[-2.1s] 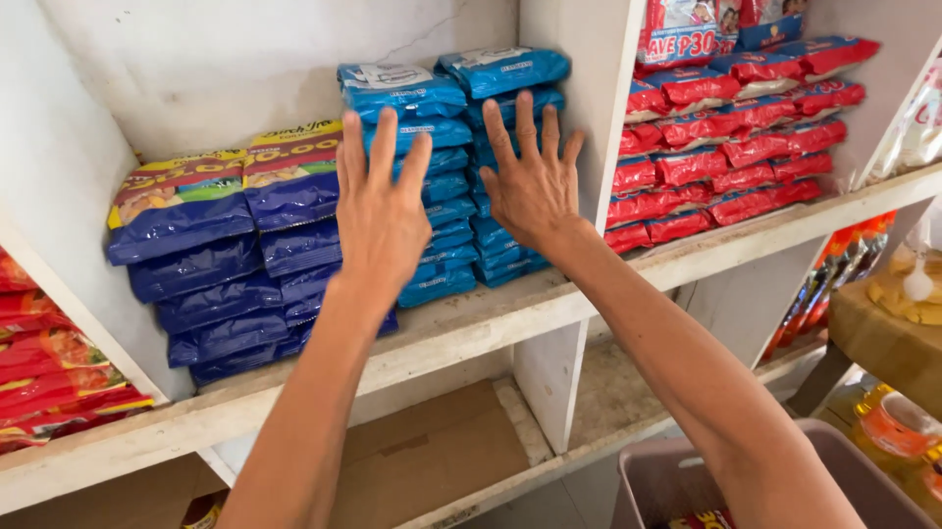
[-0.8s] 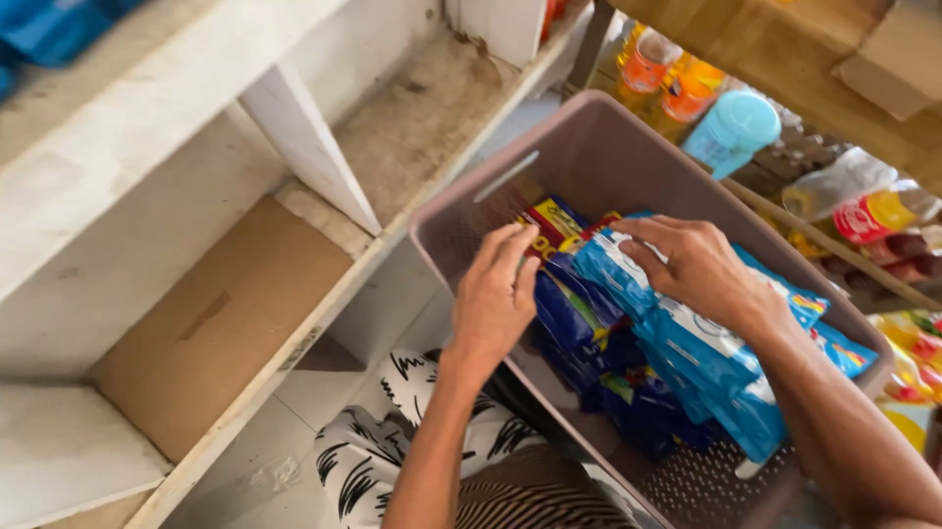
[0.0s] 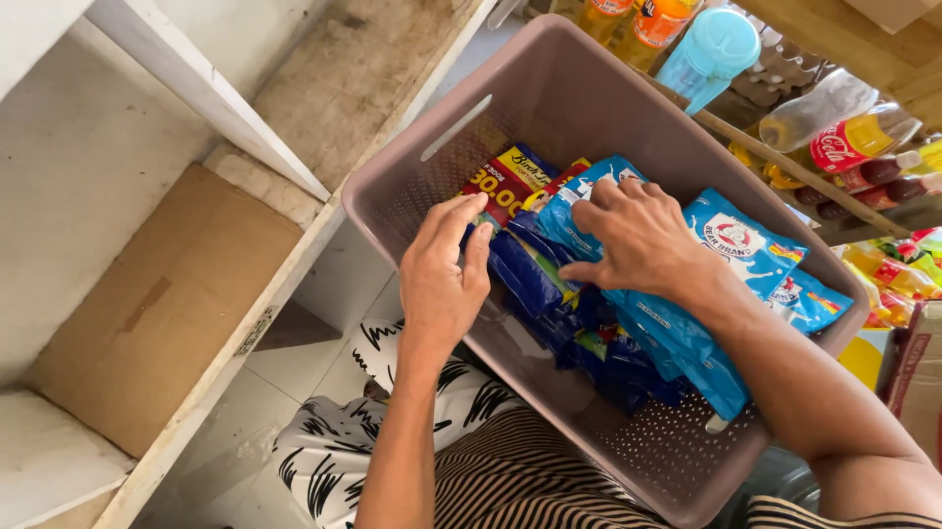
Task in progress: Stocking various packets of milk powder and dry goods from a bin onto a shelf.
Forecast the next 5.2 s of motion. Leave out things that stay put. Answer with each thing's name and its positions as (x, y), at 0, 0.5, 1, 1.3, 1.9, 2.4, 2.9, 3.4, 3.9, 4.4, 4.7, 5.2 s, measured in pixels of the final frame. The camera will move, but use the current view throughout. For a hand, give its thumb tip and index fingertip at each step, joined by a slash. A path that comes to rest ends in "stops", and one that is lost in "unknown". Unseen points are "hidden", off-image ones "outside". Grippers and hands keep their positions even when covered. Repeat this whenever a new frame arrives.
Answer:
light blue Bear Brand milk powder packet: (586, 206) (604, 200) (592, 195) (579, 208) (589, 224) (575, 182) (568, 183) (566, 177) (567, 202) (544, 219) stops
left hand: (485, 225)/(481, 197) (496, 228)/(492, 198) (518, 224)/(520, 206) (576, 214)/(580, 229) (544, 235)/(540, 242) (493, 219)/(485, 200) (463, 205)/(462, 200) (448, 193)/(454, 184) (440, 214)/(442, 201) (483, 239)/(457, 203) (520, 242)/(471, 187) (560, 268)/(448, 144)
right hand: (563, 274)/(582, 226) (574, 257)/(583, 245) (584, 226)/(597, 220) (583, 228)/(600, 224) (642, 155)/(639, 149) (642, 166)/(611, 149) (646, 174)/(609, 151) (621, 217)/(610, 158) (609, 236)/(606, 194) (599, 242)/(594, 167) (609, 273)/(561, 179) (588, 270)/(568, 190)

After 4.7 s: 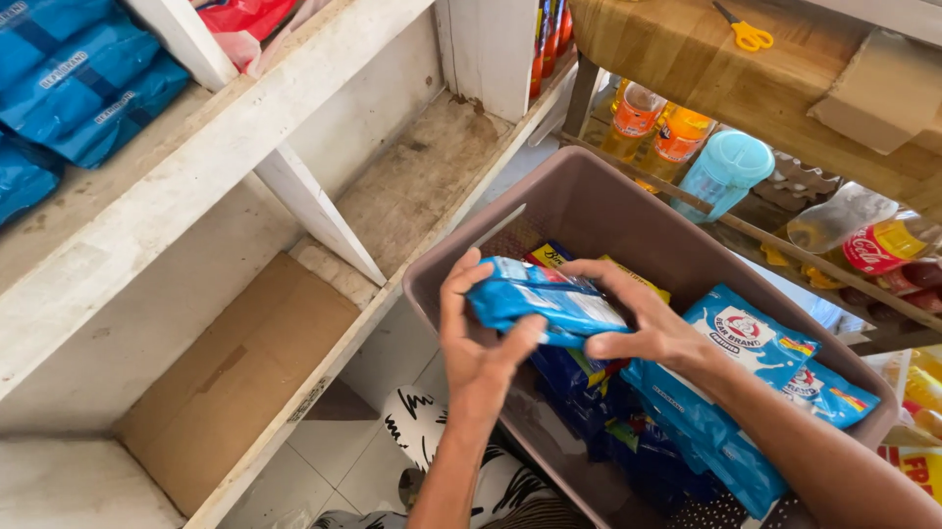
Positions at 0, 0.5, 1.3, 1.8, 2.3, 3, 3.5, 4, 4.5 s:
light blue Bear Brand milk powder packet: (546, 303) (545, 303) (612, 335) (605, 316) (590, 320) (583, 317) (600, 274) (576, 283) (571, 293)
left hand: (525, 318)/(487, 273) (557, 340)/(470, 241) (637, 418)/(671, 428) (638, 376)/(554, 274) (611, 350)/(576, 284) (588, 341)/(573, 293) (562, 333)/(546, 306) (538, 321)/(517, 313) (515, 320)/(510, 321)
right hand: (600, 346)/(565, 268) (586, 345)/(571, 277) (649, 296)/(558, 291) (610, 304)/(601, 234) (628, 267)/(601, 246) (625, 288)/(611, 264) (649, 265)/(651, 241) (633, 275)/(641, 260) (623, 269)/(634, 257)

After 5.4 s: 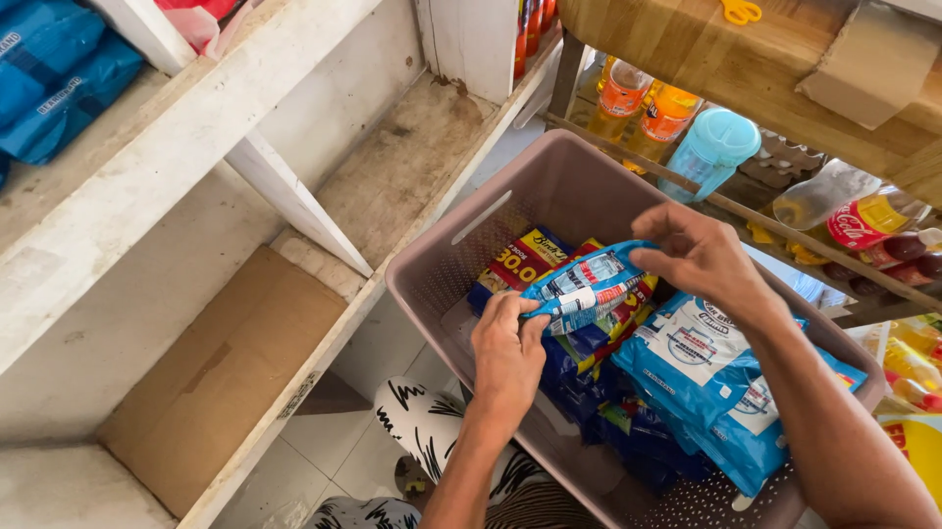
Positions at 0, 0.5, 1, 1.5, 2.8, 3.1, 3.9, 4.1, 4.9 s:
left hand: (542, 315)/(531, 304) (540, 314)/(530, 301) (547, 308)/(539, 296) (534, 296)/(525, 286) (567, 321)/(579, 288) (532, 310)/(532, 285) (538, 307)/(534, 290) (544, 295)/(532, 279) (541, 301)/(540, 277)
right hand: (637, 258)/(644, 242) (635, 282)/(632, 262) (617, 293)/(605, 271) (601, 280)/(600, 264) (613, 301)/(609, 275) (619, 294)/(619, 271) (642, 288)/(642, 271) (646, 293)/(646, 275) (617, 312)/(614, 275)

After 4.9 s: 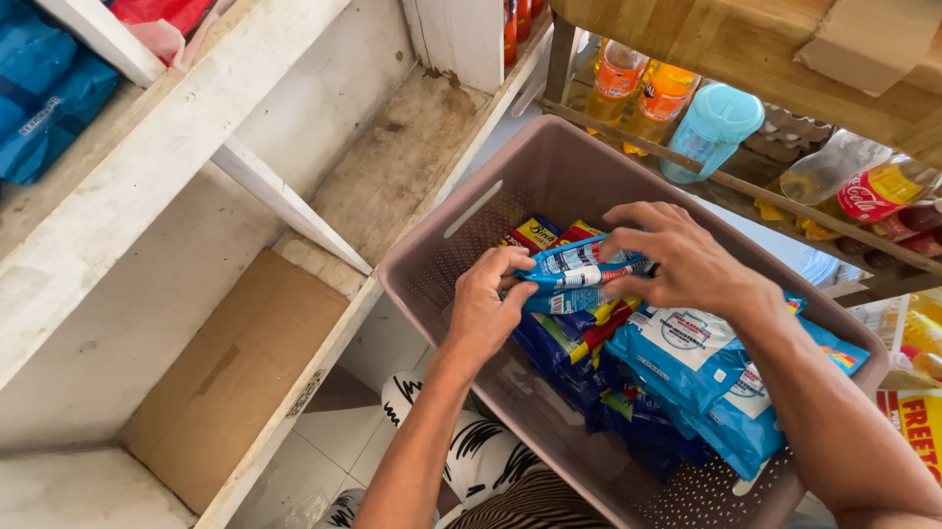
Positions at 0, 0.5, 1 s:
right hand: (609, 294)/(605, 256) (589, 296)/(594, 275) (577, 300)/(584, 277)

